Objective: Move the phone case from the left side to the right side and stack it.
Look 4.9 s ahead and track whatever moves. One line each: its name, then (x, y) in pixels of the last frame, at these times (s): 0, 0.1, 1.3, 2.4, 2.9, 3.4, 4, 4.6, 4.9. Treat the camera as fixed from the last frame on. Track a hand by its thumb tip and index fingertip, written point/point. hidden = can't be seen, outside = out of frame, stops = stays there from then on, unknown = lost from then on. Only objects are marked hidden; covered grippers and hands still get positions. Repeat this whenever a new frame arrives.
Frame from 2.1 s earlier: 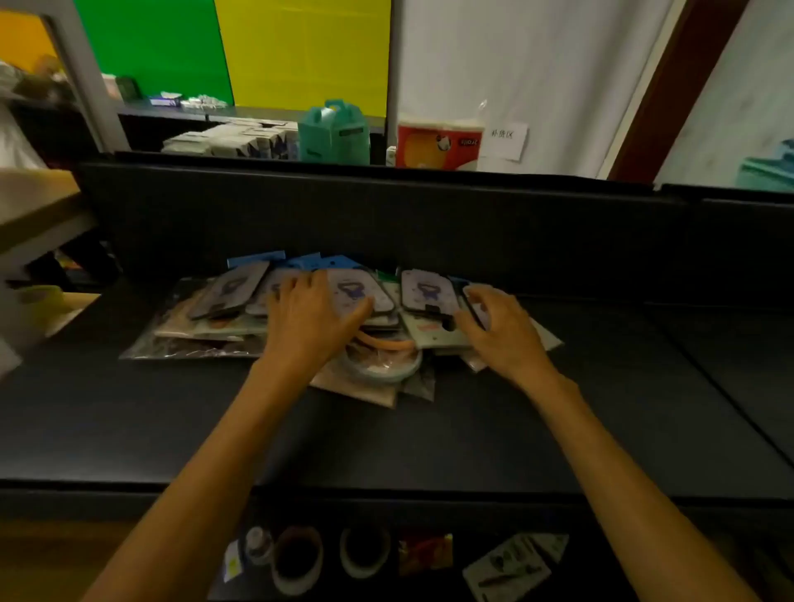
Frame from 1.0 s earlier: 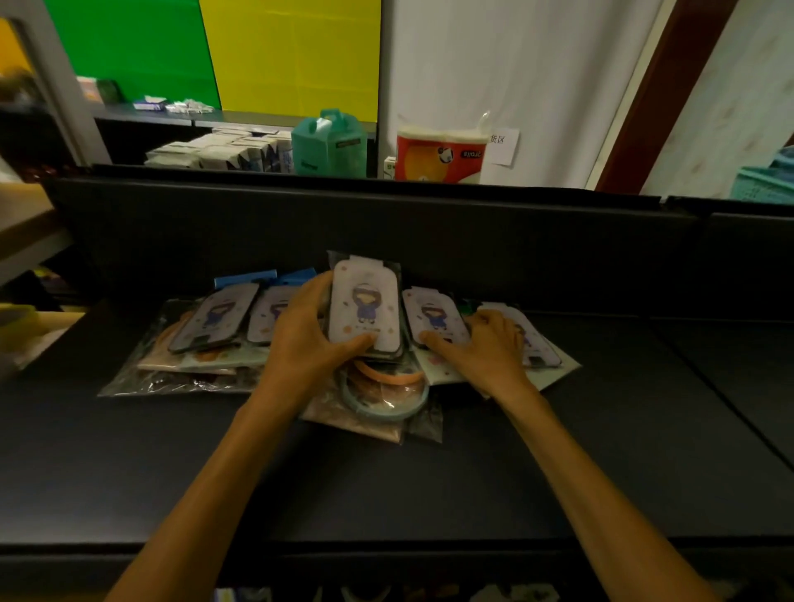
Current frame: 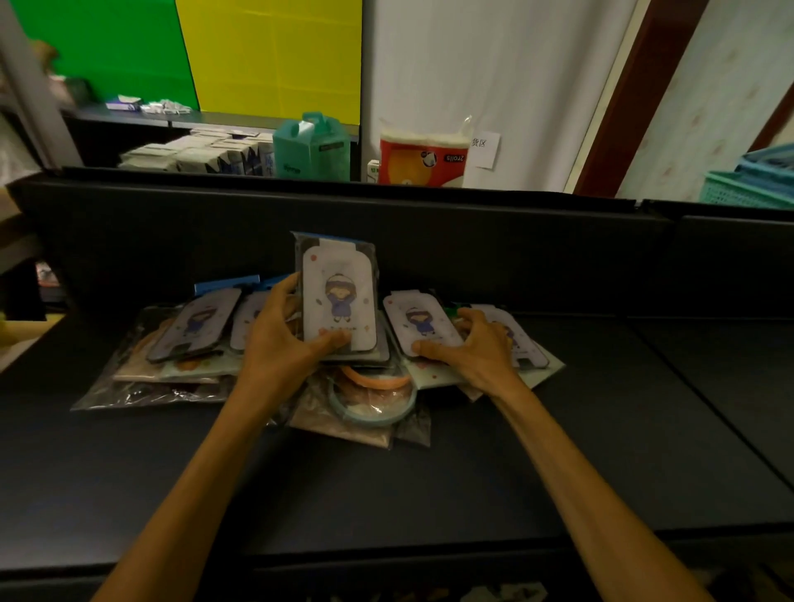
phone case with cartoon girl: (339, 298) (338, 294) outside outside outside outside outside outside outside
phone case with cartoon girl: (422, 323) (426, 317) outside outside outside outside outside outside hidden
left hand: (347, 335)/(306, 271) (345, 333)/(305, 269) outside/(750, 388) outside outside outside outside outside outside
right hand: (411, 346)/(456, 311) (417, 341)/(460, 302) outside outside outside outside outside outside outside

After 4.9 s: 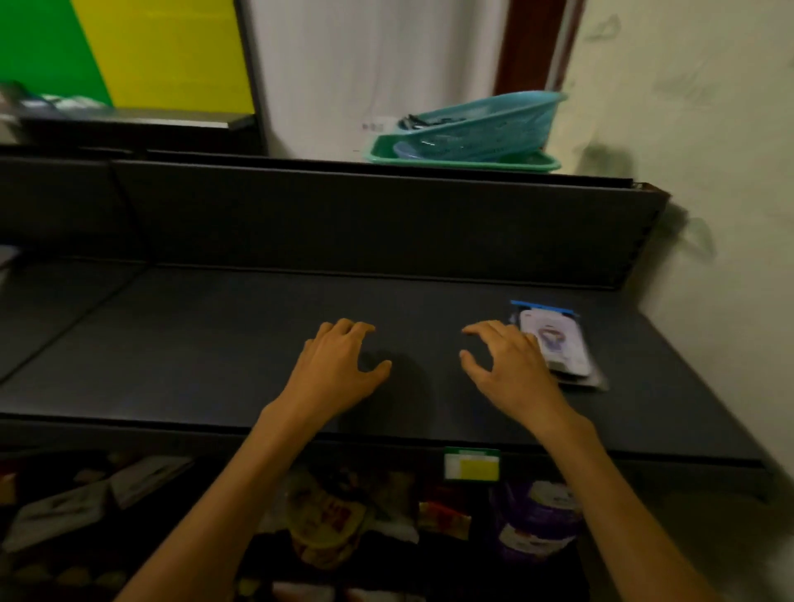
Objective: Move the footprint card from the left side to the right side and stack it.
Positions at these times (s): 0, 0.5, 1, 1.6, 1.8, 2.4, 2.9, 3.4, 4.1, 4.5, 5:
phone case with cartoon girl: outside outside outside outside outside outside outside outside outside (50, 421) (289, 532)
footprint card with red cat: outside outside outside outside outside outside outside outside outside outside (135, 365)
left hand: (391, 359)/(372, 315) outside outside outside outside outside outside outside outside outside (101, 399)/(127, 315)
right hand: (461, 351)/(462, 329) (100, 381)/(118, 353) outside outside outside outside/(7, 273) outside/(19, 276) outside outside outside/(24, 427) (242, 595)/(274, 570)

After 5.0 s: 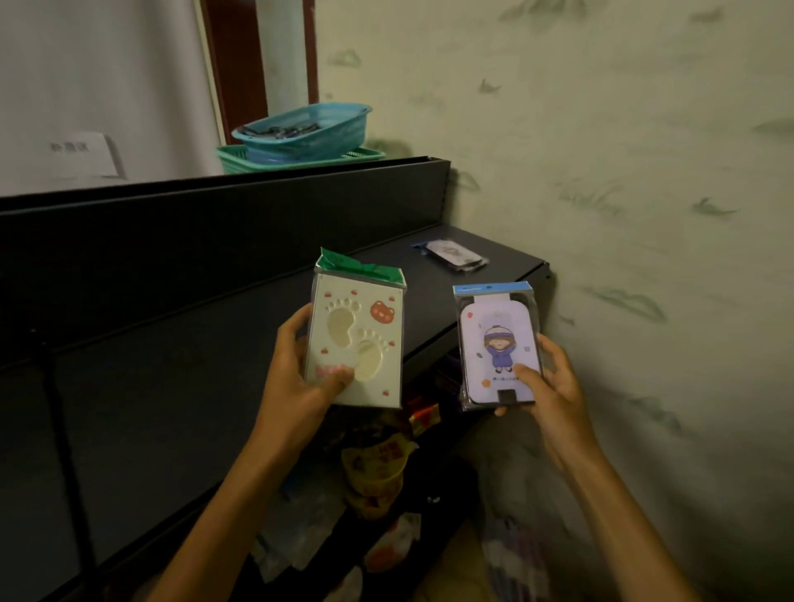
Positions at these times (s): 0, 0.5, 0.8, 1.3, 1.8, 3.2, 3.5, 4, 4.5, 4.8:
phone case with cartoon girl: (499, 346) (496, 269) (481, 241) (456, 242) (455, 252) stops
footprint card with red cat: (356, 331) (407, 241) (407, 225) (413, 234) (408, 244) (401, 273) stops
left hand: (349, 369)/(316, 307) (405, 267)/(380, 221) (409, 246)/(387, 205) (421, 251)/(395, 220) (416, 259)/(386, 230) (360, 304)/(323, 285) (279, 399)/(224, 380) outside outside outside
right hand: (516, 367)/(527, 338) (507, 278)/(515, 259) (492, 247)/(495, 231) (470, 240)/(465, 231) (468, 239)/(464, 227) (402, 269)/(389, 258) (338, 329)/(317, 314) (70, 502)/(41, 474) outside outside

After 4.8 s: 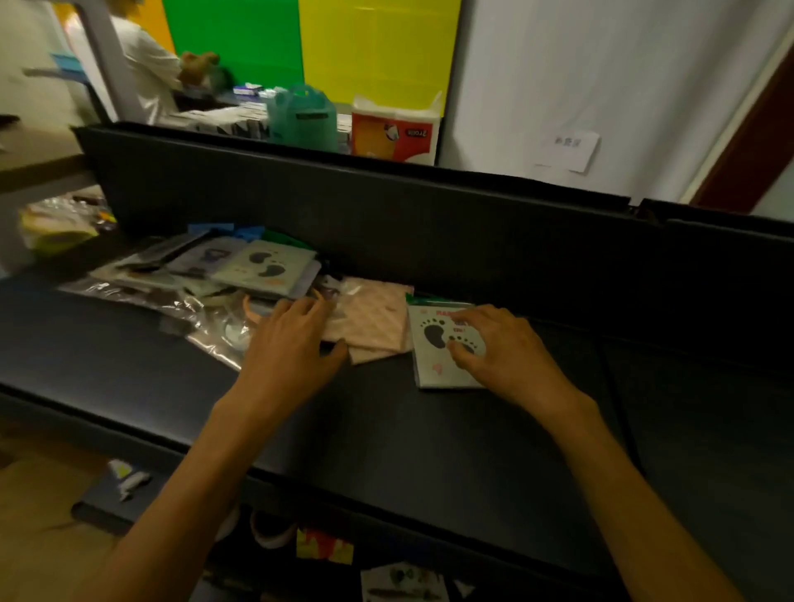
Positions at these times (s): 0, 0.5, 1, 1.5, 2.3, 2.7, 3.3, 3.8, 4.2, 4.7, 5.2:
footprint card with orange label: (264, 266) (264, 266) (272, 265) (290, 260) (504, 356) outside outside outside outside outside outside
Happy Day footprint card: (444, 344) (444, 344) (443, 342) (444, 331) (665, 481) outside outside outside outside outside outside
left hand: (346, 341)/(332, 304) (282, 274)/(267, 246) (281, 282)/(251, 238) (279, 271)/(275, 234) (464, 375)/(474, 332) outside outside outside outside outside outside
right hand: (446, 341)/(454, 304) (423, 337)/(464, 312) (420, 345)/(492, 329) (447, 334)/(490, 311) (718, 511)/(770, 486) outside unknown

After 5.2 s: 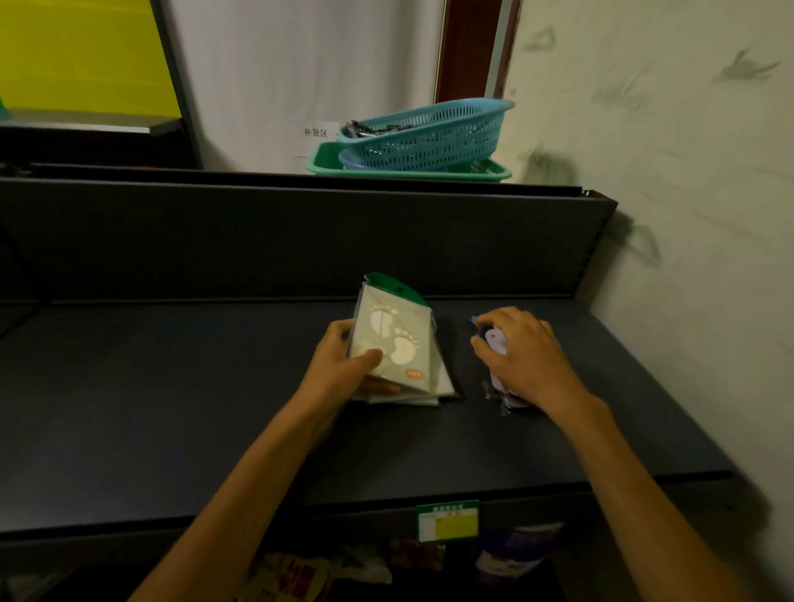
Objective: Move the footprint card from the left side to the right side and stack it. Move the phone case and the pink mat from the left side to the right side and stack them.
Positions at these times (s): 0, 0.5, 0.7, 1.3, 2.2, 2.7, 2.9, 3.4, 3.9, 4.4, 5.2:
left hand: (380, 350)/(366, 321) (378, 357)/(355, 322) (335, 365)/(317, 326) (34, 456)/(21, 401) outside outside outside outside outside outside outside
right hand: (473, 337)/(477, 321) (475, 335)/(476, 316) (436, 343)/(437, 319) (185, 402)/(201, 366) outside outside outside outside outside outside outside

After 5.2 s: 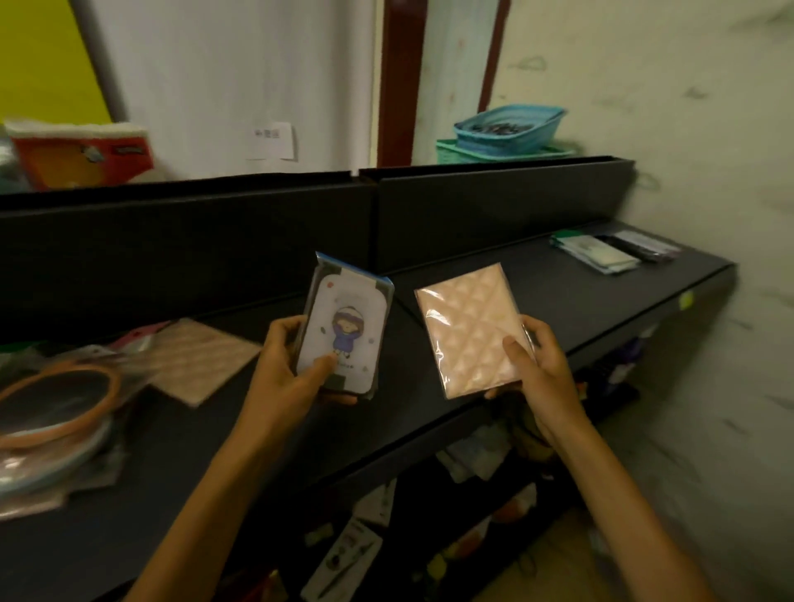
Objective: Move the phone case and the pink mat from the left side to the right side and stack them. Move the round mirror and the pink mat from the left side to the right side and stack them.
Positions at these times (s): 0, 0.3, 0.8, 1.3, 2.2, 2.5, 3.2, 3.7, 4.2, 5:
phone case with cartoon girl: (345, 328) (490, 315) (606, 285) (602, 249) (558, 239) (560, 243) (607, 225) (669, 222) (675, 229) (686, 231)
pink quilted mat: (474, 330) (612, 327) (701, 315) (674, 268) (565, 260) (568, 265) (585, 267) stops
left hand: (332, 351)/(313, 316) (484, 336)/(462, 304) (599, 302)/(579, 276) (595, 263)/(577, 243) (549, 258)/(529, 240) (550, 263)/(529, 245) (591, 243)/(575, 229) (651, 236)/(639, 225) (658, 237)/(637, 230) (626, 269)/(601, 248)
right hand: (506, 338)/(509, 320) (648, 337)/(647, 319) (730, 325)/(736, 308) (698, 270)/(696, 258) (577, 253)/(569, 246) (580, 258)/(572, 248) (640, 247)/(633, 240) (678, 234)/(672, 227) (693, 229)/(686, 223) (645, 252)/(632, 245)

